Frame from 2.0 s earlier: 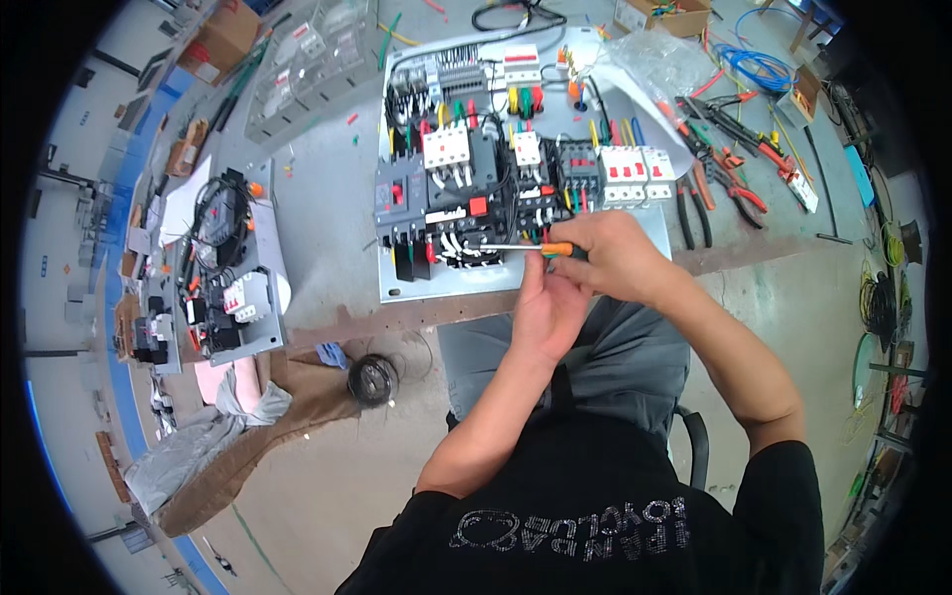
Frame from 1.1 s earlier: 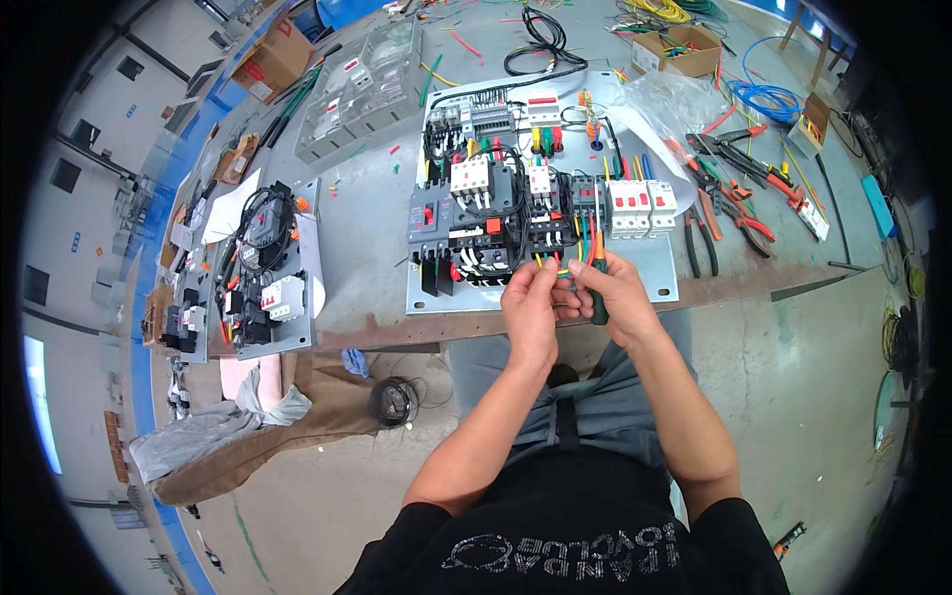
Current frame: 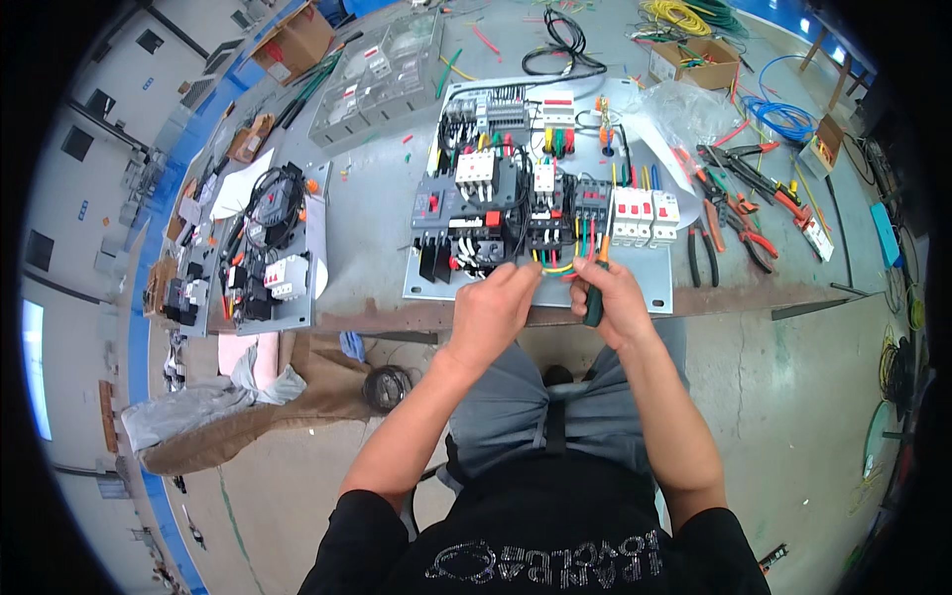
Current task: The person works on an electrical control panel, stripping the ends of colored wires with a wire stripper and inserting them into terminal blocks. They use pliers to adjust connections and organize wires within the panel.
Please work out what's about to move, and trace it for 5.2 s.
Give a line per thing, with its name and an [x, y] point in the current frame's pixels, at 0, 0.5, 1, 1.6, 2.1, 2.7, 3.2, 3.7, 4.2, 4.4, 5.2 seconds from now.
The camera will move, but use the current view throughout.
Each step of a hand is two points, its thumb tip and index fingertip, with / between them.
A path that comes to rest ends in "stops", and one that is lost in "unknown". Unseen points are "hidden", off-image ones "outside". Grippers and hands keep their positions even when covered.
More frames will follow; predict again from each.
green and orange screwdriver: [604, 253] [607, 258] [604, 255] [607, 266] [710, 275] [728, 232] stops
left hand: [533, 282]/[537, 267] [530, 287]/[539, 274] [519, 289]/[532, 273] [547, 286]/[548, 266] [560, 284]/[554, 270] [562, 281]/[556, 271] [549, 294]/[554, 298] [548, 265]/[562, 280] [543, 267]/[556, 276] [547, 262]/[558, 271] [569, 292]/[579, 299]
right hand: [578, 257]/[575, 265] [577, 266]/[576, 268] [572, 262]/[573, 265] [581, 271]/[580, 280] [691, 282]/[689, 270] [732, 254]/[740, 232] [742, 256]/[750, 238] [724, 273]/[729, 265] [734, 273]/[744, 259] [734, 274]/[747, 257] [746, 181]/[746, 179]

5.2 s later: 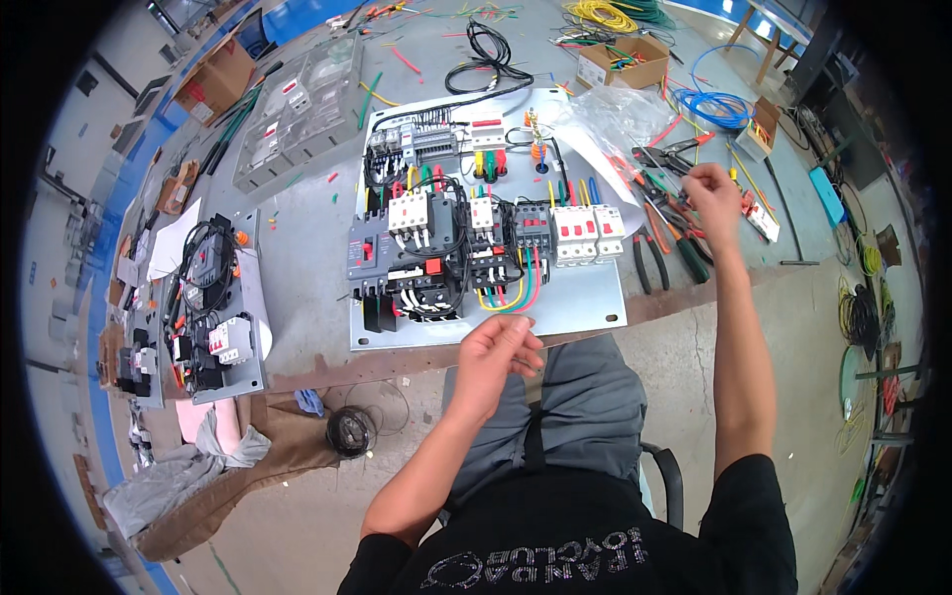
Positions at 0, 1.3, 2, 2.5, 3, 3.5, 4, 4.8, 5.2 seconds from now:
small gray contactor cover: [686, 190] [556, 253] [529, 238] [532, 234] [530, 229] [526, 229] [528, 226] [531, 241] [533, 238]
left hand: [520, 321]/[531, 325] [534, 299]/[531, 276] [514, 253]/[517, 234] [516, 238]/[514, 232] [512, 232]/[512, 225] [505, 249]/[507, 241] [504, 247]/[507, 225] [512, 241]/[511, 228] [516, 239]/[514, 230]
right hand: [686, 179]/[686, 176] [565, 261]/[565, 245] [542, 247]/[536, 234] [545, 244]/[546, 233] [542, 238]/[550, 228] [536, 240]/[542, 222] [528, 241]/[538, 211] [548, 243]/[549, 233] [545, 240]/[556, 232]

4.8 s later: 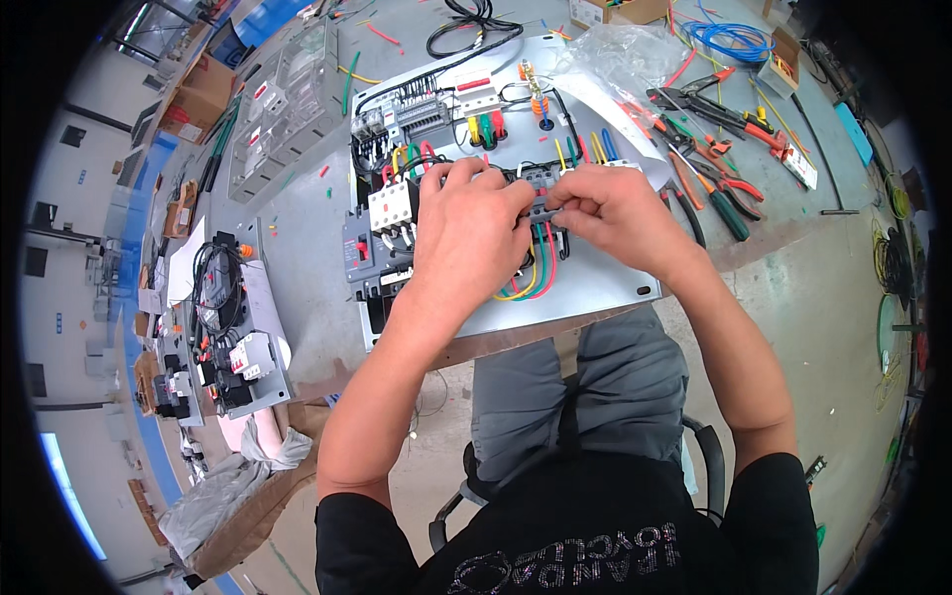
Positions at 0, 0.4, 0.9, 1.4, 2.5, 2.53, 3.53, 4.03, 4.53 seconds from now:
left hand: [519, 217]/[515, 203] [524, 215]/[520, 204] [526, 215]/[522, 179] [376, 249]/[358, 211] [385, 289]/[354, 259] [385, 290]/[354, 260] [385, 303]/[352, 274] [353, 250]/[346, 222] [353, 270]/[337, 232]
right hand: [562, 215]/[561, 203] [559, 211]/[570, 200] [553, 212]/[558, 191] [602, 272]/[602, 253] [575, 297]/[580, 263] [572, 297]/[576, 256] [587, 294]/[585, 252] [729, 225]/[742, 205] [721, 207]/[724, 173]

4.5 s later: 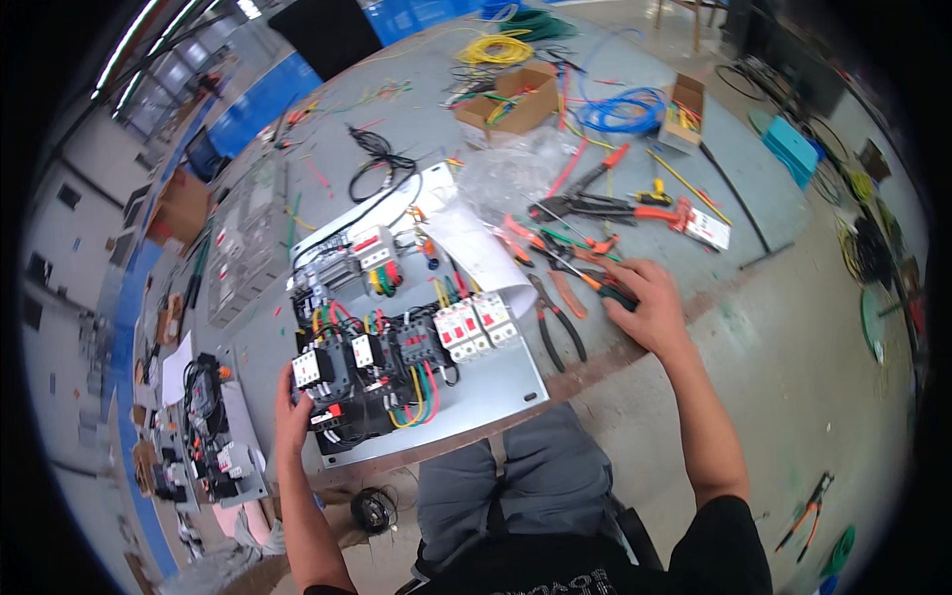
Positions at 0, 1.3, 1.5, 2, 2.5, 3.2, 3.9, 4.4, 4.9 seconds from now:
green and orange screwdriver: [591, 283] hidden hidden hidden hidden hidden hidden hidden [665, 290]
clear plastic bag: [515, 168] [515, 168] [515, 168] [515, 168] [515, 168] [515, 168] [531, 180] [536, 182] [563, 202]
short yellow sleeve piece: hidden hidden hidden hidden hidden hidden hidden [473, 187] [522, 199]
left hand: [306, 394]/[293, 363] [319, 426]/[309, 399] [321, 423]/[311, 397] [311, 414]/[309, 397] [310, 415]/[309, 398] [310, 416]/[307, 400] [308, 402]/[304, 374] [322, 403]/[312, 373] [334, 430]/[308, 387]
right hand: [613, 305]/[612, 270] [483, 160]/[486, 157] [492, 156]/[496, 154] [491, 164]/[490, 158] [488, 185]/[485, 163] [482, 175]/[481, 168] [480, 198]/[477, 175] [475, 193]/[482, 182] [532, 199]/[537, 195]

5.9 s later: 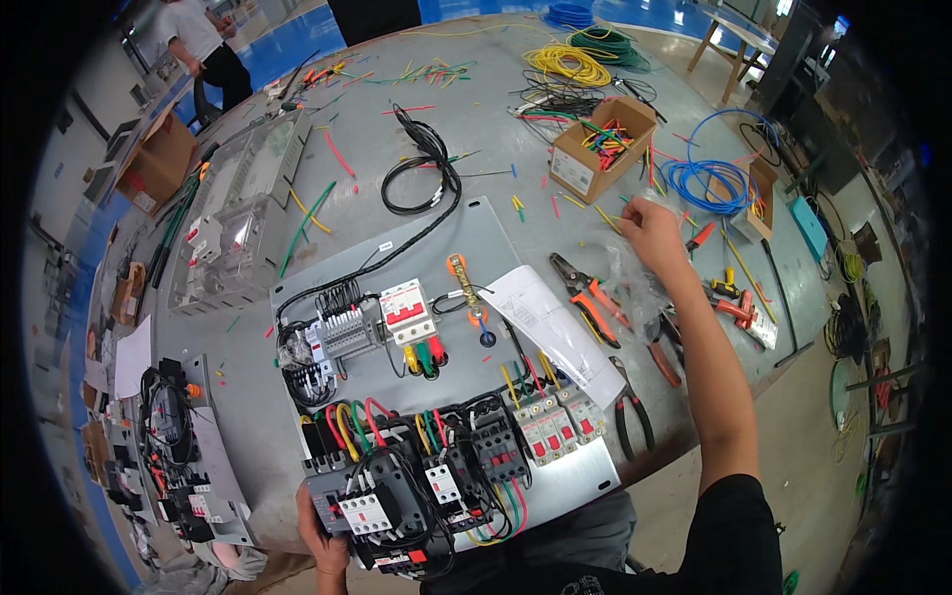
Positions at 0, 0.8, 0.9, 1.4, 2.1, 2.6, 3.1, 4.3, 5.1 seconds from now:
short yellow sleeve piece: [614, 220] [577, 201] [581, 203] [606, 202] [672, 315] [662, 318] [652, 317] hidden hidden
short green sleeve piece: [234, 323] [234, 323] [234, 323] [234, 323] hidden hidden [219, 333] [603, 203] [631, 192]
left hand: [341, 525]/[315, 482] [362, 540]/[324, 480] [363, 539]/[324, 476] [306, 479]/[297, 455] [237, 324]/[233, 322] [228, 334]/[226, 337] [217, 334]/[224, 327] [604, 216]/[596, 214] [633, 199]/[632, 201]
right hand: [624, 222]/[630, 220] [585, 203]/[590, 200] [588, 205]/[593, 202] [616, 207]/[620, 208] [672, 322]/[671, 318] [662, 327]/[658, 325] [653, 327]/[652, 323] [712, 164]/[708, 162] [703, 143]/[703, 143]

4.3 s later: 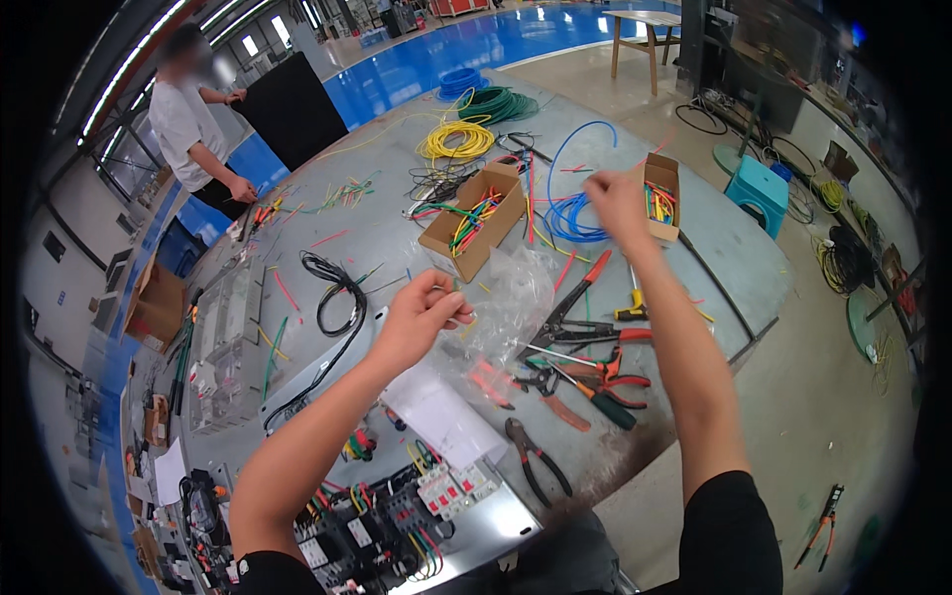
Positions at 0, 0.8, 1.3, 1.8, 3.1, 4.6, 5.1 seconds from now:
short green sleeve piece: [454, 287] [482, 265] [637, 371] [652, 552] [545, 575] hidden hidden
short green sleeve piece: hidden hidden [639, 392] [639, 583] [603, 503] [572, 429] [572, 429]
left hand: [456, 298]/[453, 297] [483, 272]/[488, 272] [629, 390]/[637, 376] [641, 576]/[653, 558] [544, 577]/[554, 573] [498, 542]/[498, 535] [500, 543]/[499, 536]
right hand: [584, 190]/[583, 189] [596, 165]/[597, 164] [652, 408]/[645, 402] outside/[674, 561] [593, 529]/[608, 482] [611, 343]/[615, 326] [498, 382]/[492, 340]

